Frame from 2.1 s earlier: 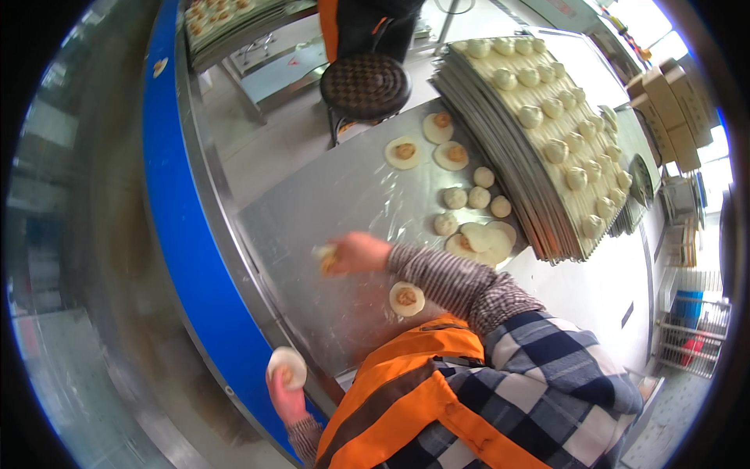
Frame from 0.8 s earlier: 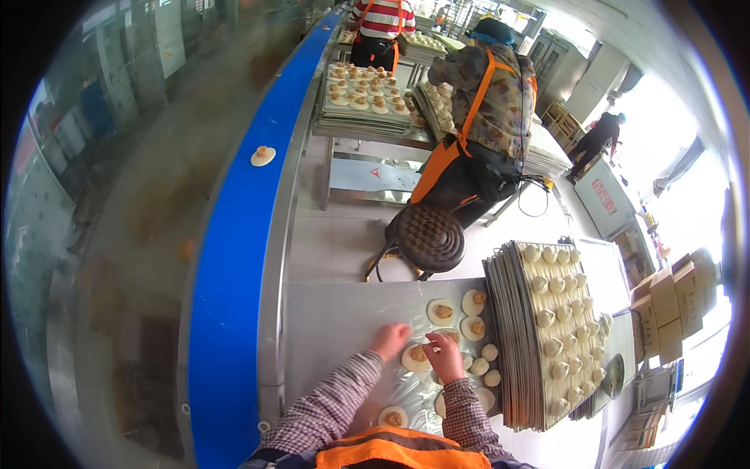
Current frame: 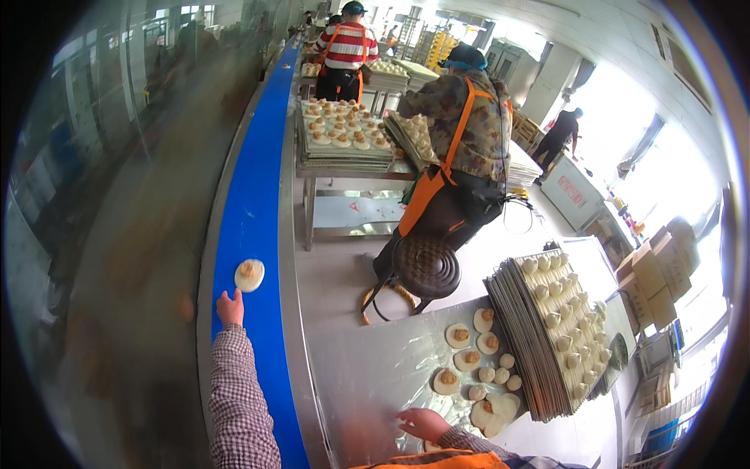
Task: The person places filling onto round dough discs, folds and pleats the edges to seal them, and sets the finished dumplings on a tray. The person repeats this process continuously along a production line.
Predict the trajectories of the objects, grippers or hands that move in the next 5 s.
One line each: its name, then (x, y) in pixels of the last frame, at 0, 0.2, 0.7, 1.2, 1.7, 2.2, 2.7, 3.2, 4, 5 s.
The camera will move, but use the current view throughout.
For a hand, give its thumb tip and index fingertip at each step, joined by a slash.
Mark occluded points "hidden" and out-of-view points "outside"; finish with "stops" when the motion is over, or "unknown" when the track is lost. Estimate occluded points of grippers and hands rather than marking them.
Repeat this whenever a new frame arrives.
dough disc with filling: (438, 441) (438, 441) (438, 441) (438, 441) (438, 441) (438, 441) (435, 440) (435, 442) (432, 455) (411, 447)
dough disc with filling: (250, 276) (250, 298) (246, 355) (242, 427) (414, 366) (439, 350) stops
left hand: (239, 289)/(226, 292) (247, 294)/(232, 299) (247, 347)/(238, 346) (242, 418)/(239, 412) (404, 363)/(403, 354) (404, 345)/(396, 343) (426, 444)/(420, 427) (429, 440)/(427, 432) (422, 453)/(418, 440) (402, 439)/(401, 429)
right hand: (400, 427)/(398, 418) (411, 432)/(409, 423) (399, 436)/(398, 430) (395, 438)/(389, 429) (431, 439)/(428, 431) (470, 424)/(468, 419) (439, 438)/(441, 434) (438, 437)/(436, 433) (429, 442)/(426, 437) (414, 436)/(410, 433)

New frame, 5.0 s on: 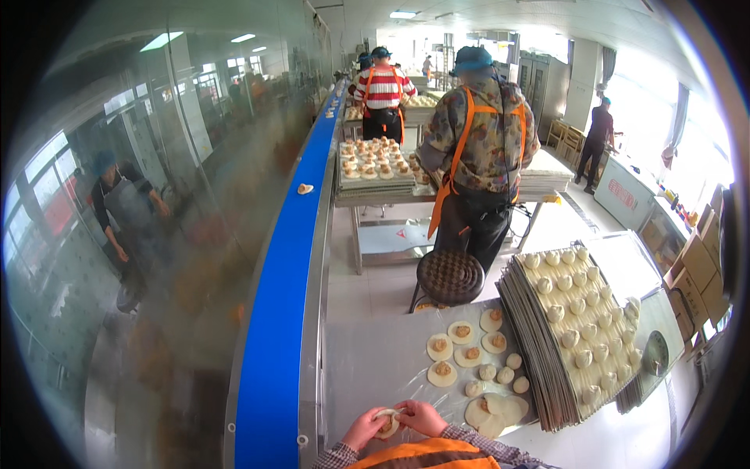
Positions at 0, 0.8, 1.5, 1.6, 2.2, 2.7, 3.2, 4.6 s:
dough disc with filling: (386, 423) (371, 425) (385, 421) (382, 420) (388, 420) (400, 421) (452, 419) (433, 419)
dough disc with filling: (305, 189) (305, 189) (305, 189) (305, 189) (305, 189) (305, 189) (266, 399) (471, 316)
left hand: (387, 420)/(390, 413) (371, 425)/(374, 417) (385, 421)/(386, 411) (383, 418)/(385, 409) (385, 417)/(390, 412) (401, 424)/(405, 423) (261, 408)/(247, 398) (465, 312)/(466, 311)
right hand: (397, 418)/(396, 416) (384, 423)/(385, 419) (398, 418)/(397, 415) (397, 418)/(398, 415) (398, 419)/(399, 415) (405, 424)/(405, 418) (459, 417)/(461, 411) (499, 379)/(500, 374)

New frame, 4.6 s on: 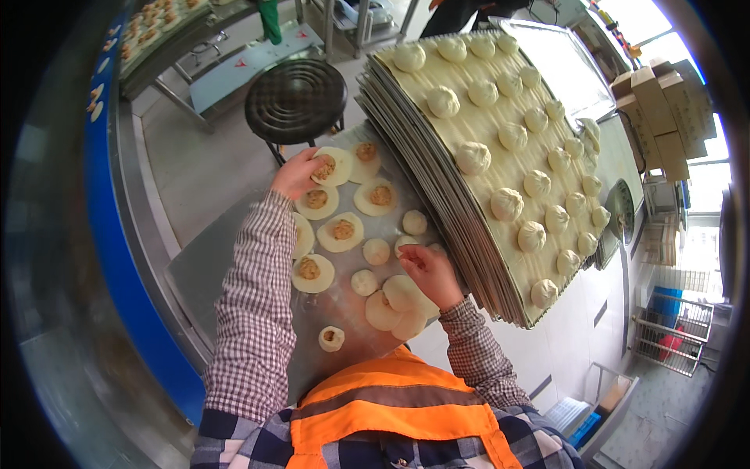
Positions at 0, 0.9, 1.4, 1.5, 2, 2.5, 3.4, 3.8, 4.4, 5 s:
dough disc with filling: hidden (88, 199) (88, 199) (88, 199) (88, 199) (127, 318) (201, 410) (209, 303) (224, 239) (224, 239)
dough disc with filling: hidden (88, 171) (88, 171) (88, 171) (110, 219) (128, 266) (278, 203) (260, 210) (260, 200) (260, 189)
dough disc with filling: hidden (94, 116) (94, 116) (94, 116) (94, 116) (94, 116) (94, 116) (94, 116) (112, 261) (220, 431)
dough disc with filling: hidden (97, 93) (97, 93) (97, 93) (97, 93) (97, 93) (97, 93) (97, 93) (97, 93) (221, 342)
left hand: (321, 160)/(326, 154) (145, 304)/(151, 302) (120, 279)/(121, 276) (116, 268)/(116, 265) (113, 242)/(103, 242) (147, 323)/(140, 314) (212, 420)/(199, 411) (221, 313)/(212, 289) (134, 325)/(120, 323) (223, 434)/(205, 430)
right hand: (401, 263)/(401, 250) (258, 262)/(252, 251) (178, 266)/(176, 257) (163, 243)/(160, 237) (104, 218)/(97, 222) (123, 273)/(127, 257) (274, 207)/(281, 185) (270, 211)/(270, 189) (130, 292)/(121, 281) (180, 381)/(169, 365)

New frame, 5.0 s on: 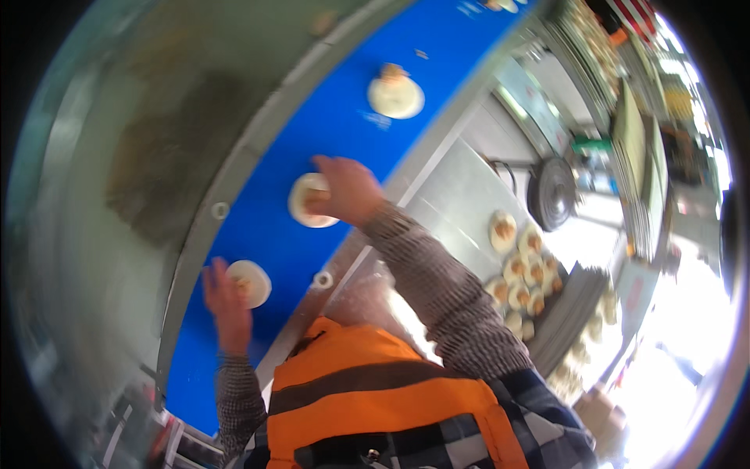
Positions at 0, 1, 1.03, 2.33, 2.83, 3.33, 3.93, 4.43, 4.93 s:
dough disc with filling: (247, 284) (424, 316) (431, 304) (421, 293) stops
dough disc with filling: (312, 199) (497, 261) stops
dough disc with filling: (396, 96) (396, 96) (396, 96) (215, 372) (431, 328) (421, 327) stops
dough disc with filling: hidden (501, 64) (501, 64) (352, 220) (480, 286) stops
dough disc with filling: hidden (529, 56) (529, 56) (529, 56) (529, 56) (529, 56) (257, 359) (363, 297) (358, 296)
dough disc with filling: hidden hidden hidden hidden (381, 129) (381, 129) (259, 310) (468, 250) (467, 254)
dough disc with filling: hidden hidden hidden hidden (443, 98) (443, 98) (443, 98) (443, 98) (241, 346)
dough disc with filling: hidden hidden hidden hidden hidden (419, 86) (419, 86) (419, 86) (263, 266)
left hand: (244, 288)/(227, 261) (402, 313)/(387, 297) (429, 303)/(414, 288) (223, 375)/(205, 365) (430, 327)/(427, 310) (279, 251)/(264, 238) (224, 344)/(210, 333) (364, 300)/(355, 289) (234, 321)/(215, 312)
right hand: (310, 208)/(316, 177) (502, 265)/(512, 249) (503, 267)/(510, 251) (342, 234)/(355, 208) (481, 276)/(492, 260) (329, 184)/(319, 165) (262, 323)/(257, 296) (471, 252)/(483, 229) (277, 266)/(255, 245)

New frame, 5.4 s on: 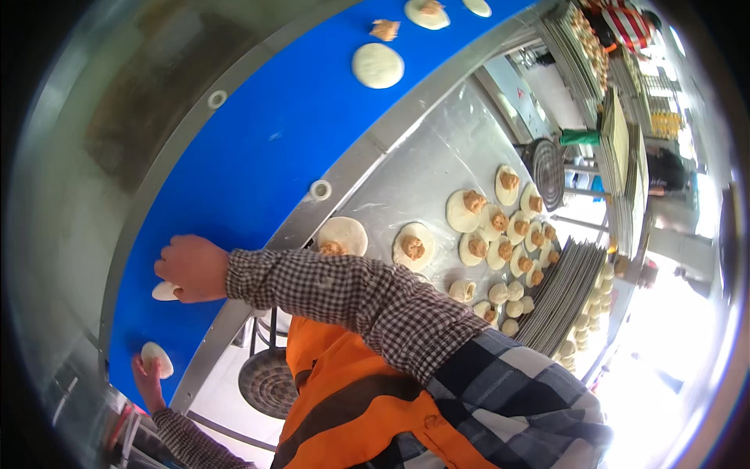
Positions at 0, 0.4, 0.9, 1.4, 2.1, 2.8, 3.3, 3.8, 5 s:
dough disc with filling: (157, 359) (215, 325) (383, 202) stops
dough disc with filling: (168, 290) (437, 167) (447, 167) (457, 168) stops
dough disc with filling: (379, 66) (379, 66) (379, 66) (187, 282) (372, 233) (424, 205) stops
dough disc with filling: (427, 13) (427, 13) (320, 82) (233, 165) (489, 133) hidden hidden (477, 139) (477, 139)
dough disc with filling: (477, 6) (477, 6) (477, 6) (477, 6) (477, 6) (477, 6) (116, 351) (163, 392) hidden
dough disc with filling: hidden hidden outside outside outside outside outside (176, 272) (444, 143)
dough disc with filling: hidden hidden hidden hidden (477, 11) (477, 11) (477, 11) (477, 11) (140, 334)
dough disc with filling: hidden hidden hidden hidden hidden (346, 32) (346, 32) (346, 32) (162, 272)
left hand: (155, 359)/(141, 352) (195, 335)/(176, 312) (276, 176)/(245, 149) (180, 296)/(164, 281) (367, 244)/(363, 223) (160, 287)/(147, 276) (148, 366)/(143, 358) (159, 379)/(144, 376) (163, 333)/(144, 323)
right hand: (179, 291)/(173, 271) (438, 153)/(434, 153) (335, 96)/(316, 66) (229, 187)/(237, 158) (491, 126)/(485, 118) (336, 62)/(321, 47) (233, 152)/(236, 132) (191, 291)/(188, 273) (176, 268)/(153, 243)

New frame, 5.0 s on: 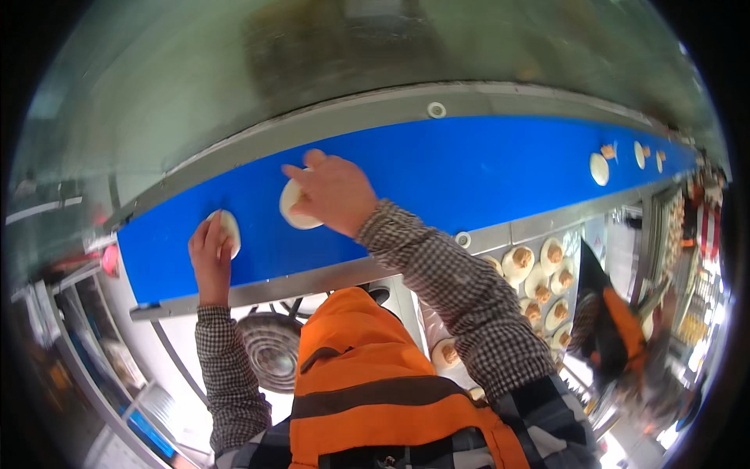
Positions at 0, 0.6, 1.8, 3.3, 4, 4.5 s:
dough disc with filling: (225, 233) (146, 255) (446, 313) stops
dough disc with filling: (301, 204) (228, 232) (500, 338) (500, 338) (500, 338) hidden
dough disc with filling: (599, 169) (599, 169) (599, 169) (467, 393) (476, 387) hidden
dough disc with filling: (640, 154) (640, 154) (640, 154) (513, 389) (520, 390) (526, 391)
dough disc with filling: hidden hidden (627, 171) (627, 171) (356, 204) (280, 247)
left hand: (225, 241)/(215, 220) (147, 242)/(143, 237) (380, 179)/(381, 150) (447, 387)/(456, 372) (330, 199)/(330, 182) (236, 227)/(230, 212)
right hand: (301, 206)/(294, 169) (225, 265)/(221, 224) (564, 167)/(576, 146) (494, 375)/(504, 371) (512, 342)/(519, 333) (510, 301)/(517, 289)

